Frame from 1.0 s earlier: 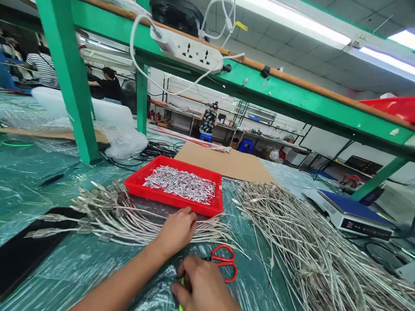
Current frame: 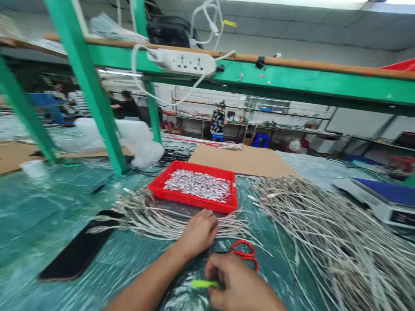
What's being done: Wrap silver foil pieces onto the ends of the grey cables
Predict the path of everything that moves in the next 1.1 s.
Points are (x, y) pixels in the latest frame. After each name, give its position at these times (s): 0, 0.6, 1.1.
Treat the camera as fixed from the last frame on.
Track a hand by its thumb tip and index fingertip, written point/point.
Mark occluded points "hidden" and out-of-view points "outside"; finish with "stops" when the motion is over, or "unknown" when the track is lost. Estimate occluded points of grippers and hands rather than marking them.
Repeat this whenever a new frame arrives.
neon yellow-green pen-like tool: (206, 284) (250, 221) (220, 234)
grey cable: hidden (199, 235) (209, 244)
left hand: (218, 226)/(218, 228) (222, 235)/(225, 238) (219, 221)/(220, 238)
right hand: (214, 295)/(209, 285) (243, 213)/(236, 235) (204, 231)/(209, 256)

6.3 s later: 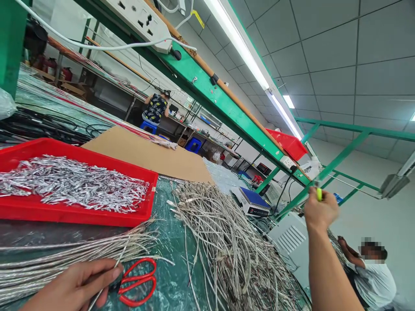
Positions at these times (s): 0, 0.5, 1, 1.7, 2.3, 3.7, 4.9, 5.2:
neon yellow-green pen-like tool: (319, 193) (320, 188) (240, 209) (217, 222) (166, 249) (164, 255) (157, 263) (155, 268)
right hand: (311, 188)/(314, 191) (323, 184)/(325, 187) (233, 209)/(237, 215) unknown

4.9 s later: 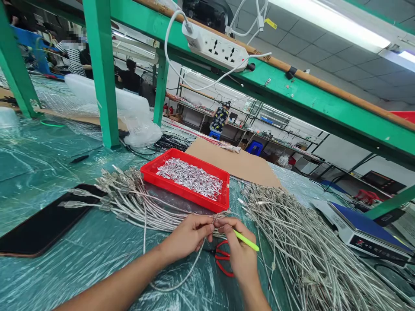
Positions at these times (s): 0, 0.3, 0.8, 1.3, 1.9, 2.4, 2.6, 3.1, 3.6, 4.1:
neon yellow-green pen-like tool: (243, 238) (242, 241) (241, 240) (243, 240) (239, 241) (238, 243) (235, 245) stops
left hand: (217, 225)/(212, 239) (216, 225)/(213, 237) (216, 224)/(211, 239) (215, 224)/(210, 239) (213, 222)/(210, 235) (215, 219)/(213, 231) (215, 219)/(213, 231) (215, 219)/(212, 233) (215, 216)/(213, 227) (215, 218)/(212, 231)

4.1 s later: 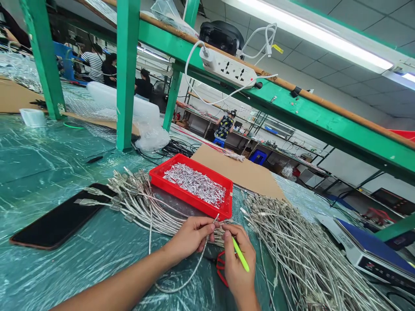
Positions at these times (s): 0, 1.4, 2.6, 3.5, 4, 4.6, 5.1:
neon yellow-green pen-like tool: (239, 252) (239, 257) (251, 257) (248, 249) (247, 250) (249, 249) (250, 248)
left hand: (219, 225)/(216, 238) (219, 225)/(215, 240) (222, 226)/(218, 239) (221, 227)/(219, 239) (221, 229)/(217, 244) (224, 239)/(218, 253) (222, 231)/(216, 249)
right hand: (228, 234)/(222, 230) (228, 238)/(221, 235) (237, 235)/(231, 233) (230, 232)/(222, 235) stops

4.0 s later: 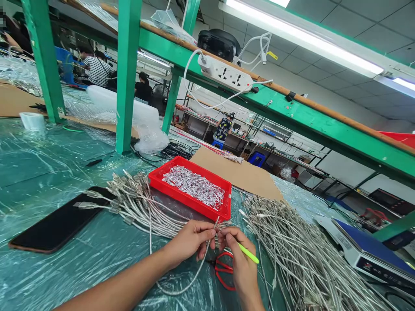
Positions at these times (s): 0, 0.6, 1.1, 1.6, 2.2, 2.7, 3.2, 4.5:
left hand: (219, 231)/(216, 246) (222, 241)/(216, 254) (220, 232)/(215, 251) (218, 230)/(214, 247) (218, 229)/(213, 247) (218, 229)/(213, 247) (217, 230)/(214, 247) (219, 226)/(216, 246)

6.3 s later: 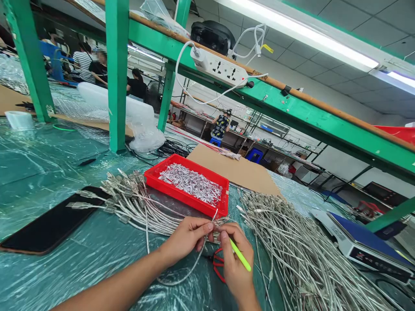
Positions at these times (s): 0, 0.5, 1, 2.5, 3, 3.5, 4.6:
neon yellow-green pen-like tool: (238, 252) (239, 247) (238, 262) (239, 251) (232, 259) (233, 255) (237, 259)
right hand: (225, 234)/(217, 234) (235, 227)/(229, 223) (224, 239)/(218, 234) (232, 231)/(229, 220) (223, 238)/(216, 226) (227, 234)/(221, 223) (230, 236)/(223, 229)

